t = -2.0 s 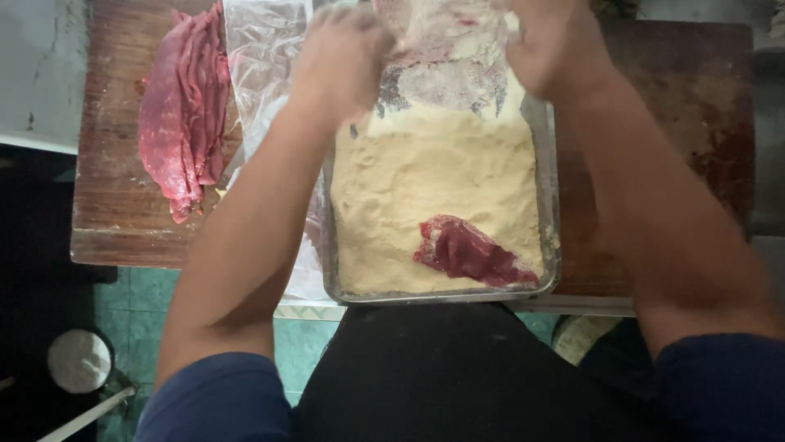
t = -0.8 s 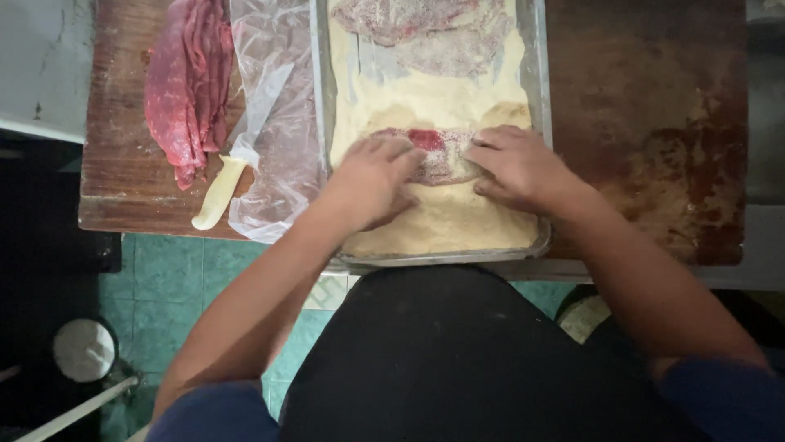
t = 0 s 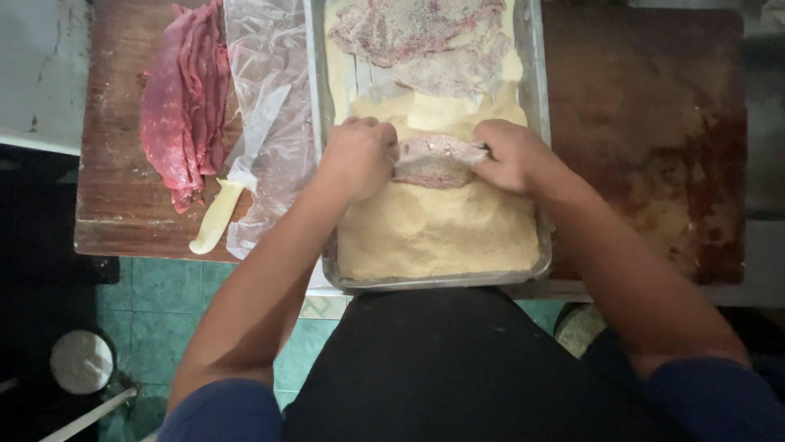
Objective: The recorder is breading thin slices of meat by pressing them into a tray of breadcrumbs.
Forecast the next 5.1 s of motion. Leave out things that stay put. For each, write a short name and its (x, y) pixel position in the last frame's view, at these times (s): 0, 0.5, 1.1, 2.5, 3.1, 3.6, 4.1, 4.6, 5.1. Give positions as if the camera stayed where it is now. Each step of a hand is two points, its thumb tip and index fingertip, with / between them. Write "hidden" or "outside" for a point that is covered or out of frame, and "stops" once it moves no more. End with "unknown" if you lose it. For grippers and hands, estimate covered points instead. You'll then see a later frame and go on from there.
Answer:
thin meat slice: (435, 161) (440, 17) (420, 24) (420, 24) (420, 24) (420, 24) (420, 24) hidden hidden
thin meat slice: (171, 117) (171, 117) (171, 117) (462, 199) (447, 186) (433, 160) (443, 153) outside (423, 35)
left hand: (385, 159)/(388, 151) (368, 56)/(382, 32) (217, 135)/(190, 130) (383, 172)/(412, 157) (400, 180)/(401, 163) (376, 180)/(376, 169) (386, 162)/(389, 149) (375, 25)/(379, 10) (226, 137)/(204, 131)
right hand: (479, 164)/(482, 152) (517, 28)/(511, 26) (507, 213)/(504, 200) (504, 202)/(503, 208) (484, 180)/(479, 159) (491, 185)/(499, 179) (493, 155)/(495, 148) (511, 8)/(506, 3) (499, 205)/(494, 180)

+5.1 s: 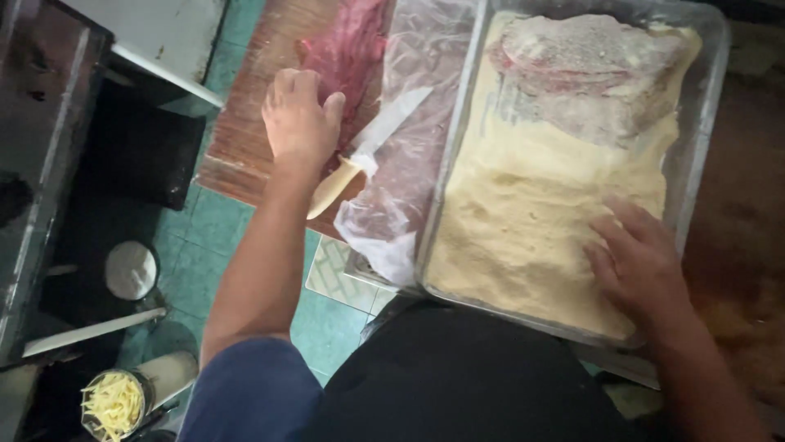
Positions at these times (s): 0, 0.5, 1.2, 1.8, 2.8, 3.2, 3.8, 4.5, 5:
thin meat slice: (337, 59) (333, 77) (379, 60) (604, 255) (543, 222) (555, 203) (571, 196) (594, 55) (582, 65)
left hand: (344, 102)/(327, 91) (323, 98)/(326, 84) (385, 11)/outside (521, 227)/(545, 215) (535, 181)/(549, 162) (484, 180)/(488, 167) (495, 188)/(506, 176) (514, 61)/(524, 51) (325, 100)/(307, 93)
right hand: (592, 248)/(595, 221) (590, 277)/(595, 257) (578, 268)/(585, 231) (622, 256)/(609, 247) (574, 196)/(574, 174) (607, 219)/(599, 211) (634, 211)/(635, 205) (661, 96)/(660, 74) (618, 254)/(630, 229)

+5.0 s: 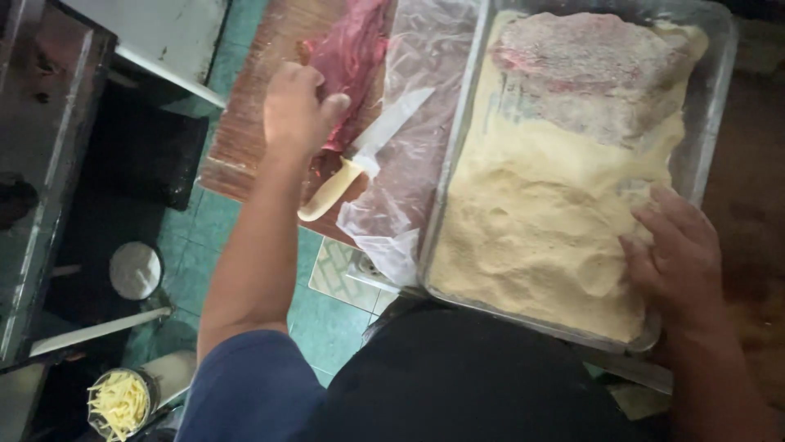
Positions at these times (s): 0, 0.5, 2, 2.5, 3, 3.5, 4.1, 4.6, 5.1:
thin meat slice: (343, 64) (336, 75) (546, 202) (563, 189) (570, 183) (626, 51) (601, 57) stops
thin meat slice: hidden hidden (341, 80) (341, 80) (341, 80) (341, 80) (341, 80) (340, 83) (417, 55)
left hand: (335, 94)/(317, 88) (320, 95)/(323, 89) (495, 203)/(491, 186) (492, 257)/(482, 243) (506, 161)/(508, 148) (528, 49)/(550, 30) (336, 111)/(317, 95) (315, 92)/(319, 85) outside
right hand: (627, 242)/(638, 216) (635, 234)/(642, 223) (589, 197)/(590, 194) (579, 285)/(582, 274) (622, 213)/(617, 196) (687, 79)/(683, 63) (597, 250)/(597, 221) (605, 280)/(608, 261) (607, 277)/(613, 253)

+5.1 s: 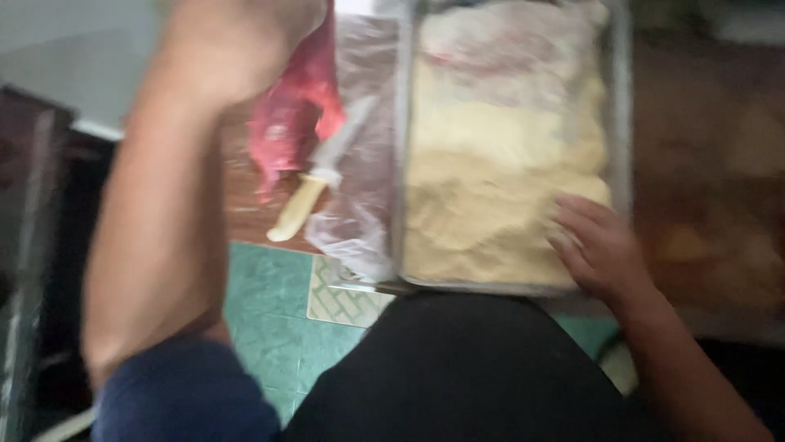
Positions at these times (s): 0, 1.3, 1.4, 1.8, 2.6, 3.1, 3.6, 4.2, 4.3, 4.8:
thin meat slice: (313, 68) (491, 184) (495, 185) (509, 134) (490, 53) stops
thin meat slice: hidden (277, 118) (277, 118) (277, 118) (277, 118) (287, 117) (302, 86) (301, 81) (401, 89) (494, 219)
left hand: outside/(298, 10) (436, 176)/(451, 157) (450, 172)/(473, 139) (450, 115)/(452, 101) (282, 151)/(264, 138) (303, 104)/(289, 107) (301, 68)/(289, 68) (296, 47)/(304, 7) (375, 46)/(392, 21) (420, 221)/(427, 211)
right hand: (557, 239)/(557, 216) (544, 203)/(544, 174) (536, 205)/(536, 174) (568, 145)/(573, 152) (555, 232)/(555, 212) (568, 223)/(569, 219) (563, 228)/(563, 219) (562, 222)/(562, 210) (555, 221)/(561, 204) (564, 203)/(574, 177)

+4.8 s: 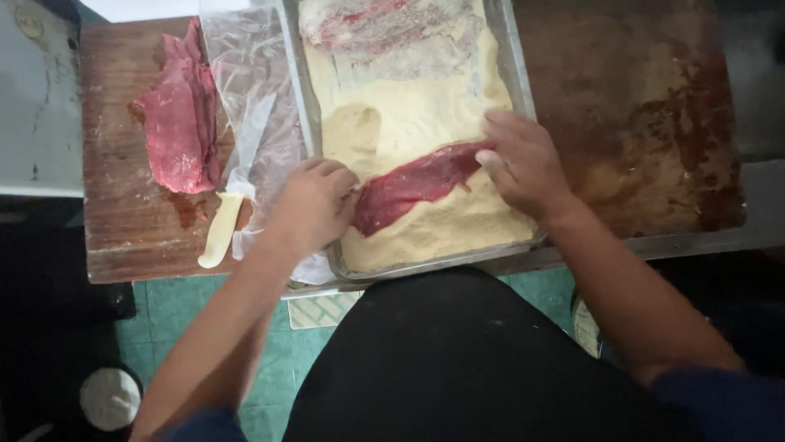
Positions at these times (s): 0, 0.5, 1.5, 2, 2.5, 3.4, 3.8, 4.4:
thin meat slice: (417, 184) (418, 147) (414, 119) (398, 4) (387, 13) stops
thin meat slice: (178, 123) (178, 123) (178, 123) (178, 123) (178, 123) (179, 132) (172, 128) (374, 181)
left hand: (351, 204)/(354, 192) (354, 179)/(359, 163) (354, 124)/(348, 105) (321, 27)/(325, 8) (236, 143)/(223, 130) (184, 169)/(175, 163) (127, 123)/(128, 113) (359, 167)/(360, 143)
right hand: (486, 152)/(490, 125) (485, 135)/(475, 134) (473, 121)/(469, 106) (466, 16)/outside (491, 159)/(488, 136) (496, 158)/(499, 150) (496, 162)/(497, 153) (404, 212)/(391, 156)

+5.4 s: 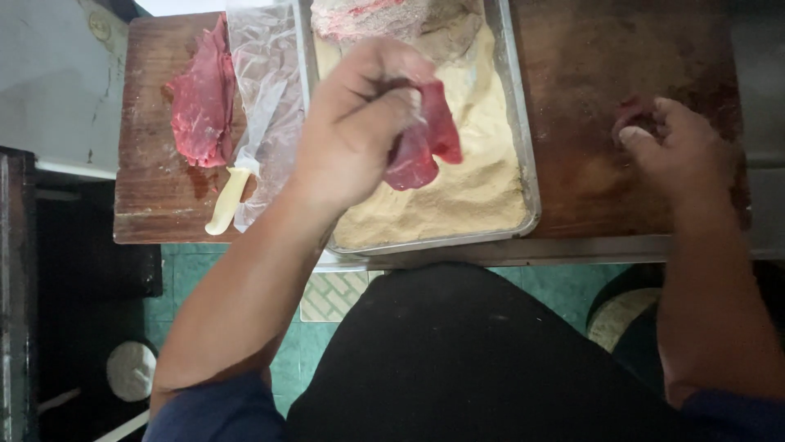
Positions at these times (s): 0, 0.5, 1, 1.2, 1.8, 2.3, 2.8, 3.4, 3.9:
thin meat slice: (423, 138) (416, 161) (410, 152) (420, 156) (411, 3) (406, 17) stops
thin meat slice: (201, 104) (201, 104) (201, 104) (201, 104) (201, 104) (201, 104) (201, 115) (184, 108) (259, 91)
left hand: (408, 103)/(422, 74) (369, 143)/(367, 126) (364, 170)/(372, 156) (376, 193)/(383, 160) (338, 22)/(330, 2) (265, 107)/(247, 96) (227, 153)/(217, 147) (155, 100)/(154, 96) (246, 51)/(264, 44)
right hand: (629, 133)/(657, 108) (471, 163)/(472, 134) (480, 183)/(477, 174) (477, 191)/(465, 172) (481, 11)/(485, 14) (557, 107)/(561, 87) (511, 181)/(514, 172) (509, 177)/(511, 168) (506, 174)/(512, 154)

